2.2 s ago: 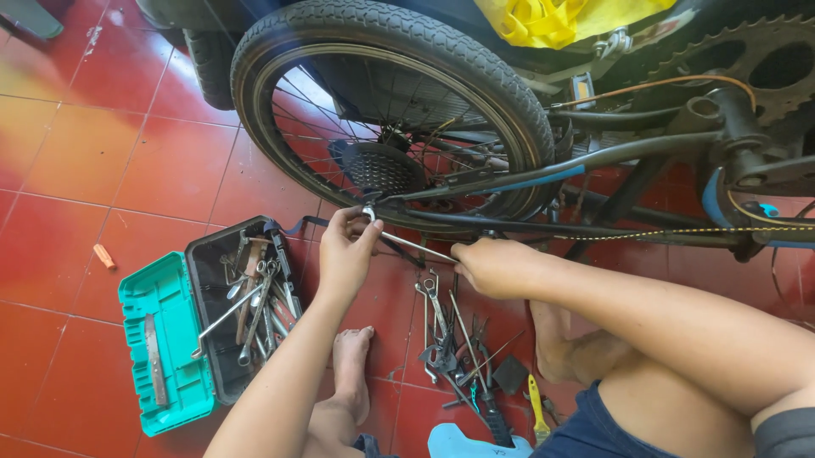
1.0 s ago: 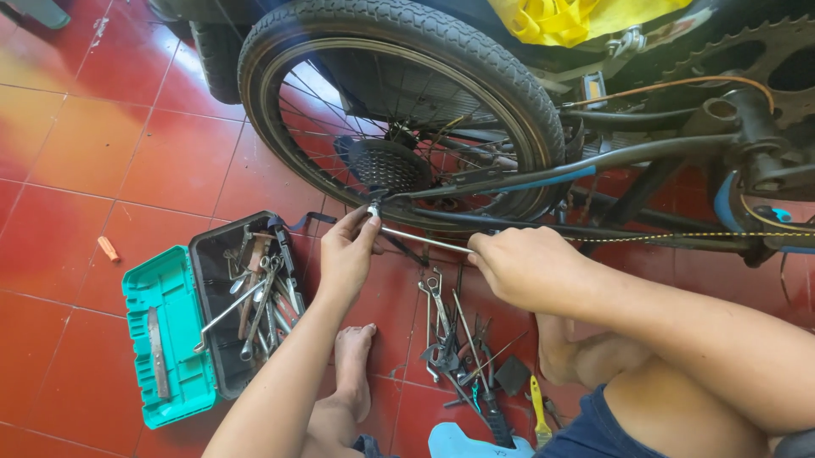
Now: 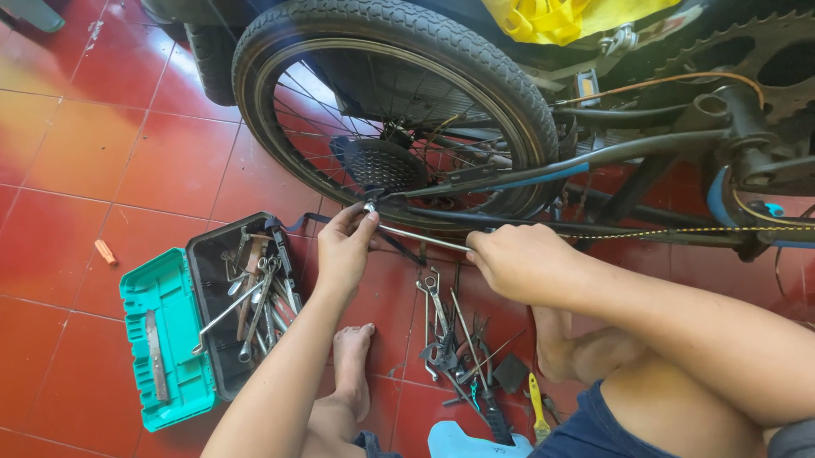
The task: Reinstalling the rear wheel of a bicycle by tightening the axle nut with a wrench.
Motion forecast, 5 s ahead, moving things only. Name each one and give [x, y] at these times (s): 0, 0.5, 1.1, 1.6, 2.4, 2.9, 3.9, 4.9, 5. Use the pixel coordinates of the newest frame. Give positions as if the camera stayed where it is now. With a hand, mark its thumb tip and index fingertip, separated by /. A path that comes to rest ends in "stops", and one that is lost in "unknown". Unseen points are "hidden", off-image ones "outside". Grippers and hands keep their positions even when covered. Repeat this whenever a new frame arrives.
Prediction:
silver offset ring wrench: [432, 240] [429, 251] [429, 249] [433, 244] [433, 228] [432, 221] [372, 200] [437, 220] [437, 225]
left hand: [374, 215]/[368, 204] [370, 219]/[364, 209] [372, 219]/[370, 213] [377, 217]/[373, 210] [370, 211]/[368, 213] [369, 209]/[370, 216] [375, 219]/[366, 207] [389, 224]/[365, 197] [388, 225]/[366, 196]
right hand: [474, 253]/[482, 251] [485, 276]/[482, 264] [480, 279]/[479, 266] [488, 263]/[491, 255] [484, 233]/[486, 229] [467, 223]/[466, 212] [370, 180]/[364, 162] [482, 227]/[485, 220] [488, 238]/[491, 229]

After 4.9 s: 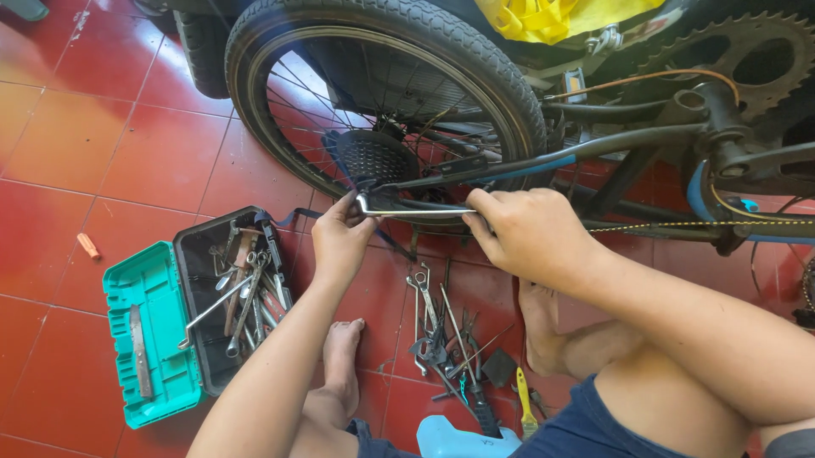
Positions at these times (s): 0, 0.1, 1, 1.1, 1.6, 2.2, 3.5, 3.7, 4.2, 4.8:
silver offset ring wrench: [429, 212] [429, 218] [431, 236] [431, 231] [392, 195] [394, 182] [415, 242] [417, 239] [407, 209] [408, 207]
left hand: [381, 217]/[358, 190] [380, 218]/[358, 189] [372, 211]/[361, 198] [373, 210]/[363, 199] [346, 196]/[361, 199] [343, 201]/[344, 200] [367, 205]/[358, 202] [358, 208]/[353, 207] [357, 201]/[363, 207] [354, 195]/[360, 202]
right hand: [473, 218]/[477, 211] [479, 230]/[483, 221] [489, 272]/[500, 257] [495, 259]/[506, 245] [411, 200]/[409, 176] [423, 164]/[428, 148] [457, 284]/[461, 266] [469, 264]/[477, 261] [439, 221]/[428, 198] [432, 220]/[434, 201]

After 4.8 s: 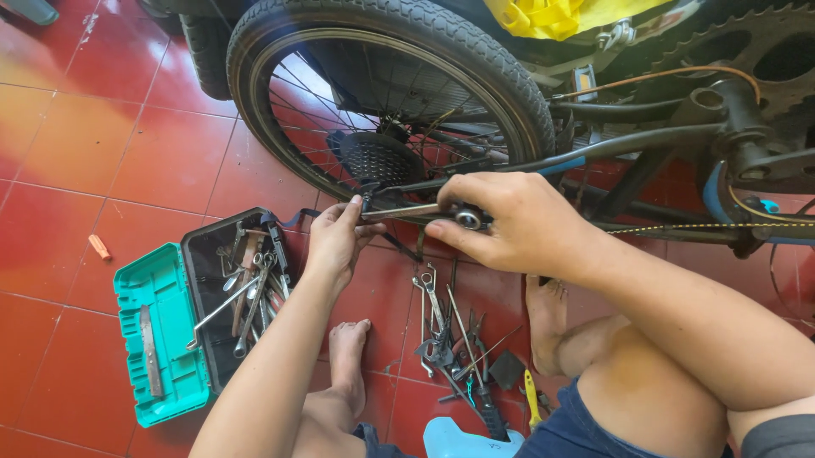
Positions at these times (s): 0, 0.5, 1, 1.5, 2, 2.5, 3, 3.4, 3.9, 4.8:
silver offset ring wrench: [411, 211] [424, 242] [416, 250] [424, 223] [419, 252] [423, 228] [431, 237] [418, 252] [423, 222] [423, 249]
left hand: [357, 197]/[364, 205] [370, 200]/[363, 202] [351, 209]/[354, 207] [363, 198]/[366, 201] [369, 209]/[363, 209] [361, 202]/[366, 203] [366, 203]/[367, 203] [365, 212]/[361, 208] stops
right hand: [434, 227]/[436, 206] [482, 291]/[484, 280] [470, 311]/[479, 292] [463, 254]/[458, 239] [480, 303]/[478, 295] [468, 271]/[470, 252] [496, 277]/[495, 262] [480, 305]/[480, 294] [467, 259]/[461, 238] [486, 305]/[487, 286]

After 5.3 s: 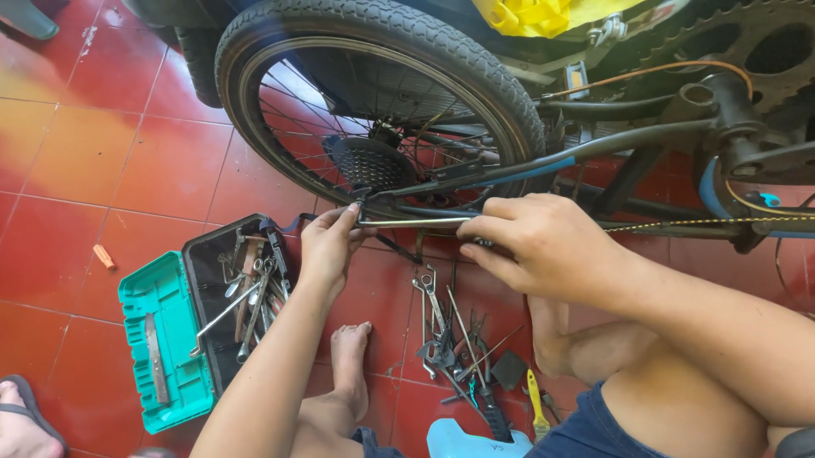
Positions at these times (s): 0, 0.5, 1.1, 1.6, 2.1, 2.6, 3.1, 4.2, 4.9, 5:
silver offset ring wrench: [419, 223] [418, 246] [420, 236] [422, 229] [415, 250] [418, 249] [423, 237] [422, 232] [413, 250] [410, 252]
right hand: [466, 250]/[466, 233] [486, 291]/[482, 281] [469, 279]/[466, 265] [467, 263]/[469, 251] [470, 296]/[469, 285] [474, 300]/[480, 289] [486, 278]/[486, 267] [471, 266]/[471, 252] [471, 297]/[468, 294] [463, 303]/[461, 301]

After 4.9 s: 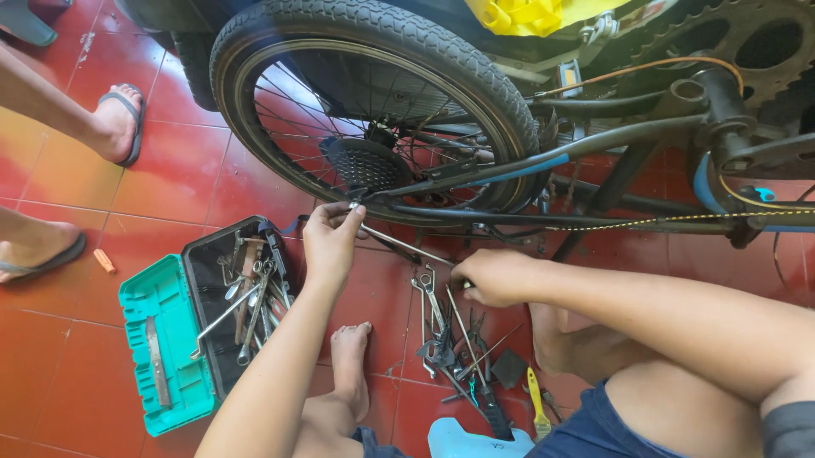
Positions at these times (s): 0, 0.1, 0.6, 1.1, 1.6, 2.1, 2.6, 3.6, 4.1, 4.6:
silver offset ring wrench: [409, 248] [407, 250] [414, 207] [405, 223] [384, 207] [418, 227] [406, 242] [410, 251] [408, 227] [419, 237]
left hand: [362, 209]/[349, 206] [363, 210]/[350, 208] [338, 202]/[343, 200] [354, 222]/[360, 214] [359, 208]/[364, 201] [356, 199]/[365, 205] [342, 208]/[359, 216] [352, 204]/[361, 215] stops
right hand: [468, 294]/[464, 291] [460, 300]/[458, 298] [461, 218]/[455, 184] [418, 239]/[414, 219] [395, 203]/[389, 197] [478, 256]/[482, 234] [463, 283]/[470, 255] [475, 306]/[477, 293] [459, 268]/[458, 253] [491, 280]/[482, 269]

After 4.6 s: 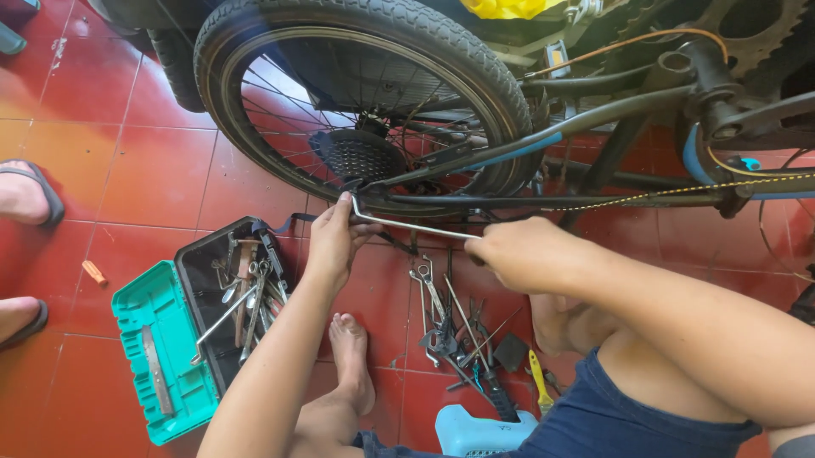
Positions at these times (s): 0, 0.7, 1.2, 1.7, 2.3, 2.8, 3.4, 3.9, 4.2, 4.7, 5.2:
silver offset ring wrench: [418, 228] [416, 227] [419, 226] [409, 241] [420, 222] [409, 248] [409, 215] [414, 226] [413, 239] [405, 243] [410, 220]
right hand: [492, 266]/[482, 256] [466, 272]/[469, 257] [488, 268]/[481, 254] [468, 295]/[473, 277] [491, 257]/[486, 243] [483, 301]/[474, 289] [461, 245]/[463, 234] [467, 267]/[475, 260] [474, 293]/[480, 281] [478, 296]/[474, 283] [465, 253]/[463, 239]

